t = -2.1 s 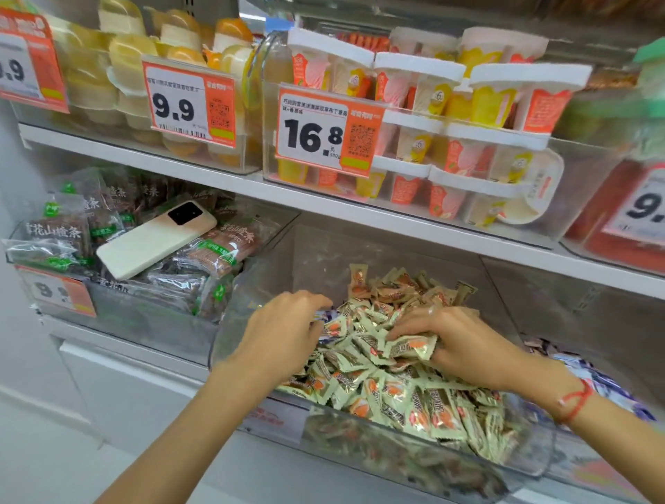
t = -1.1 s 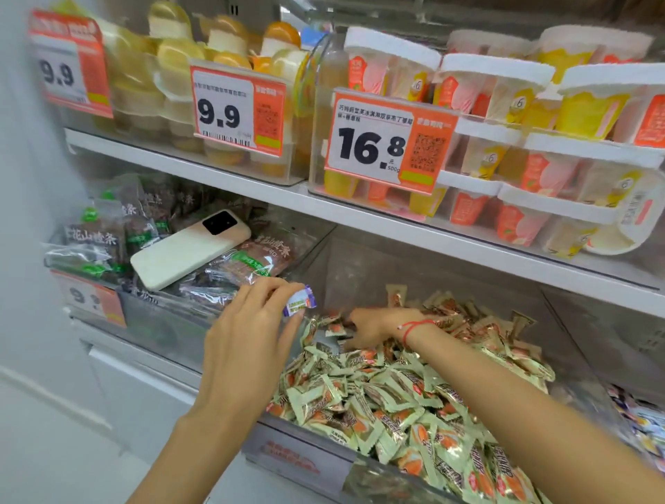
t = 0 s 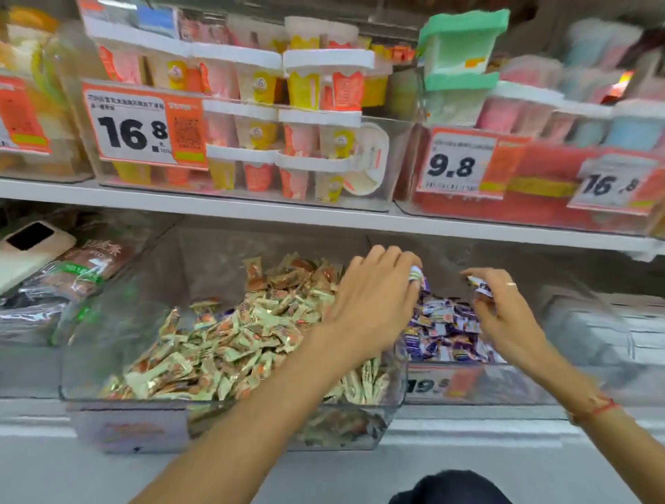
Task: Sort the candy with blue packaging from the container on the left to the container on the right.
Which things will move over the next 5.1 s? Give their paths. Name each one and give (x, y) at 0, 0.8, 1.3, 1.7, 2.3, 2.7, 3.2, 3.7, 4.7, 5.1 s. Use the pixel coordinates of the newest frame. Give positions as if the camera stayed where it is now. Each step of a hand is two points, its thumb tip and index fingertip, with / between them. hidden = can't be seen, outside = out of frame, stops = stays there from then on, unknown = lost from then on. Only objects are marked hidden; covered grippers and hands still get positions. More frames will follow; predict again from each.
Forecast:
blue wrapped candy: hidden hidden hidden (225, 312) (270, 301) (301, 293) (301, 292) (310, 280) hidden hidden
blue wrapped candy: hidden hidden hidden hidden (229, 308) (225, 282) (234, 305) (252, 259) hidden hidden
left hand: (417, 274)/(416, 259) (135, 295)/(130, 261) (119, 311)/(116, 288) (114, 311)/(113, 278) (217, 317)/(215, 321) (213, 283)/(213, 284) (240, 308)/(240, 304) (270, 267)/(270, 267) (274, 315)/(277, 294) (124, 316)/(122, 277)
right hand: (476, 300)/(455, 278) (337, 286)/(325, 271) (229, 315)/(234, 308) (213, 299)/(208, 300) (285, 305)/(266, 291) (290, 293)/(277, 296) (290, 291)/(278, 296) (307, 274)/(289, 261) (419, 295)/(412, 278) (273, 283)/(295, 269)

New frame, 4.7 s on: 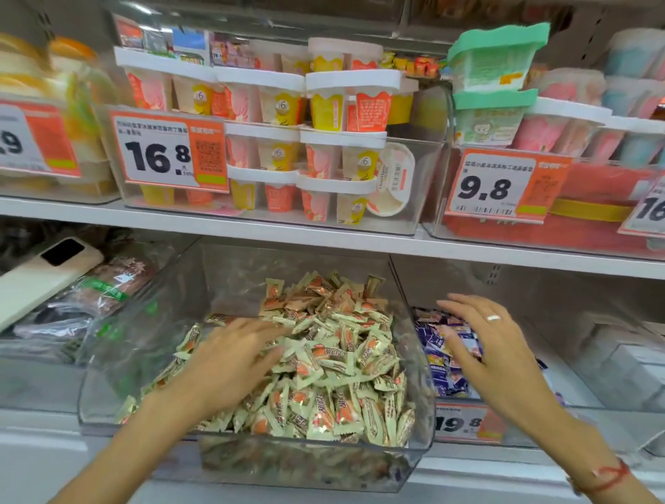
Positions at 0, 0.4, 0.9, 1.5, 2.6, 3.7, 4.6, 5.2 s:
blue wrapped candy: hidden hidden hidden hidden hidden (321, 314) (448, 297) hidden
left hand: (290, 339)/(294, 316) (143, 335)/(142, 296) (139, 335)/(146, 298) (141, 340)/(146, 299) (136, 341)/(143, 298) (275, 328)/(262, 325) (394, 308)/(391, 298) (263, 312)/(275, 296)
right hand: (445, 324)/(437, 303) (291, 303)/(313, 288) (185, 327)/(187, 322) (266, 303)/(283, 295) (258, 323)/(269, 313) (330, 308)/(328, 304) (468, 303)/(460, 296) (441, 323)/(430, 315)

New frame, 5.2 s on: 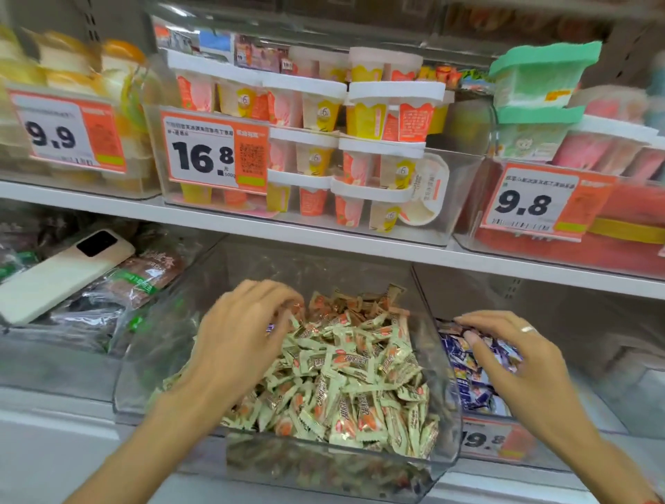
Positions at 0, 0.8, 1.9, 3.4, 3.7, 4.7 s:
blue wrapped candy: (270, 327) (304, 309) hidden hidden hidden hidden
blue wrapped candy: hidden hidden hidden (288, 356) (288, 356) (272, 303)
left hand: (288, 313)/(300, 298) (197, 322)/(203, 318) (313, 341)/(316, 316) (296, 338)/(301, 320) (247, 305)/(243, 299) (272, 314)/(273, 291)
right hand: (466, 335)/(455, 325) (303, 315)/(297, 305) (407, 347)/(390, 319) (332, 322)/(321, 314) (299, 364)/(286, 340) (280, 313)/(282, 301)

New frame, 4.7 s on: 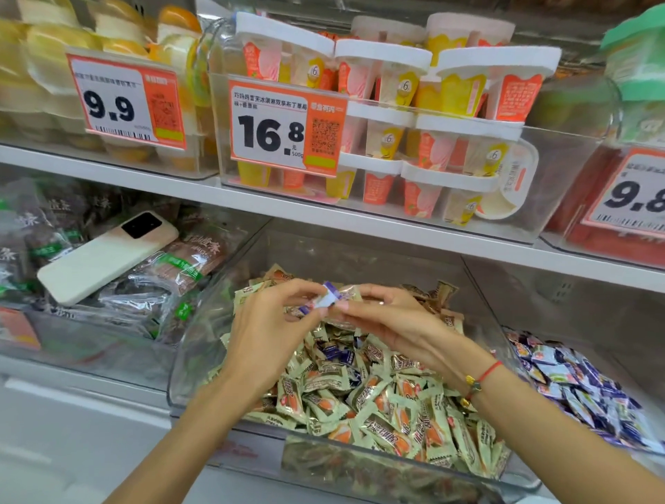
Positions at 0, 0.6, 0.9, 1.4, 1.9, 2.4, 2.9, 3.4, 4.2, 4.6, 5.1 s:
blue wrapped candy: (326, 297) (287, 292) (293, 297) (302, 314) (293, 308) (497, 328) (562, 353) hidden hidden hidden hidden
blue wrapped candy: (338, 353) (336, 353) (349, 345) (375, 330) (327, 345) (613, 362) (595, 383) hidden hidden hidden hidden
blue wrapped candy: hidden hidden hidden hidden hidden hidden hidden hidden (325, 342) (333, 309) (313, 294)
pale green wrapped candy: hidden hidden hidden hidden hidden hidden hidden hidden (322, 358) (312, 312) hidden
left hand: (328, 309)/(330, 285) (297, 292)/(296, 276) (301, 297)/(298, 276) (313, 314)/(312, 295) (302, 310)/(300, 291) (511, 331)/(522, 305) (572, 352)/(570, 335) (330, 346)/(341, 324) (311, 331)/(314, 323) (329, 313)/(335, 301) (318, 301)/(317, 291)
right hand: (338, 309)/(335, 297) (347, 359)/(331, 339) (336, 349)/(339, 341) (360, 331)/(354, 327) (316, 348)/(334, 354) (594, 369)/(595, 355) (584, 386)/(570, 353) (389, 340)/(371, 324) (325, 349)/(336, 353) (339, 328)/(342, 324) (335, 329)/(335, 305)

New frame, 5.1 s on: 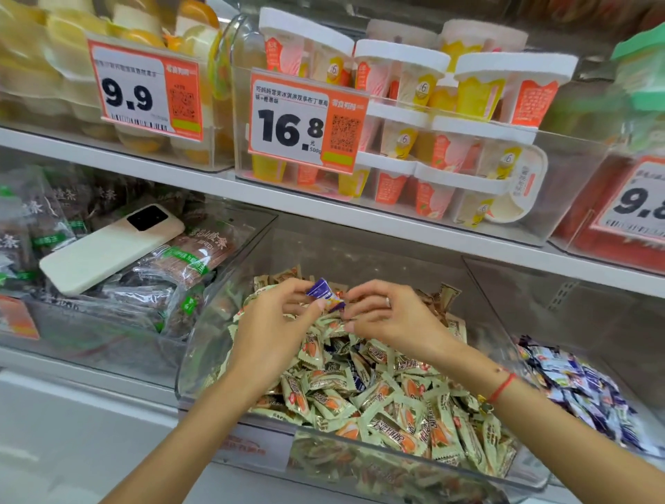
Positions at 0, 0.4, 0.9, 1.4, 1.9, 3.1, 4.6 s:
blue wrapped candy: (322, 291) (317, 304) (317, 307) (319, 304) (320, 306) (335, 303) hidden
blue wrapped candy: hidden hidden hidden hidden (399, 307) (407, 335) hidden
left hand: (327, 298)/(326, 288) (321, 306)/(317, 296) (325, 314)/(316, 298) (326, 309)/(317, 296) (327, 311)/(319, 298) (343, 313)/(337, 300) (312, 352)/(315, 339)
right hand: (342, 327)/(342, 303) (403, 398)/(352, 363) (366, 331)/(371, 323) (367, 319)/(374, 304) (388, 327)/(382, 304) (409, 340)/(404, 336) (349, 366)/(336, 350)

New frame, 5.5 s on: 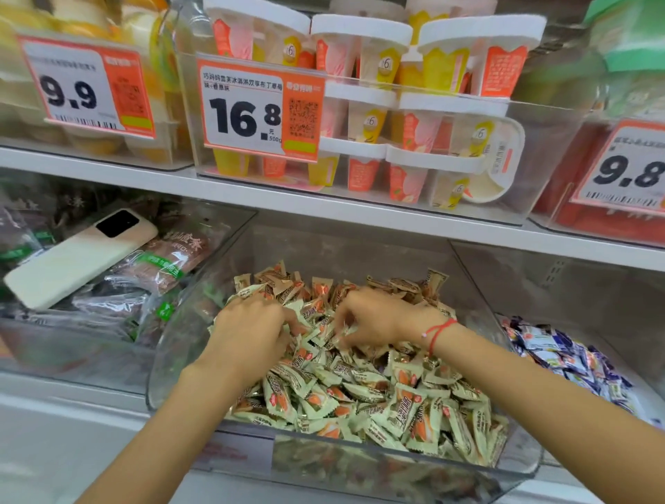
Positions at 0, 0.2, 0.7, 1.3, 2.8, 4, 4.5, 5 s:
blue wrapped candy: hidden hidden hidden (338, 346) (307, 308) (305, 311) (538, 329) hidden
blue wrapped candy: hidden hidden hidden hidden hidden (377, 312) (618, 342) hidden
left hand: (289, 318)/(301, 319) (284, 309)/(296, 309) (354, 338)/(359, 329) (332, 316)/(321, 300) (304, 313)/(302, 305) (306, 314)/(304, 311) (542, 329)/(544, 315) (400, 287)/(415, 286)
right hand: (334, 340)/(335, 330) (317, 275)/(325, 274) (391, 342)/(369, 316) (386, 348)/(408, 362) (388, 357)/(385, 353) (350, 320)/(355, 312) (599, 362)/(613, 346) (522, 367)/(504, 332)

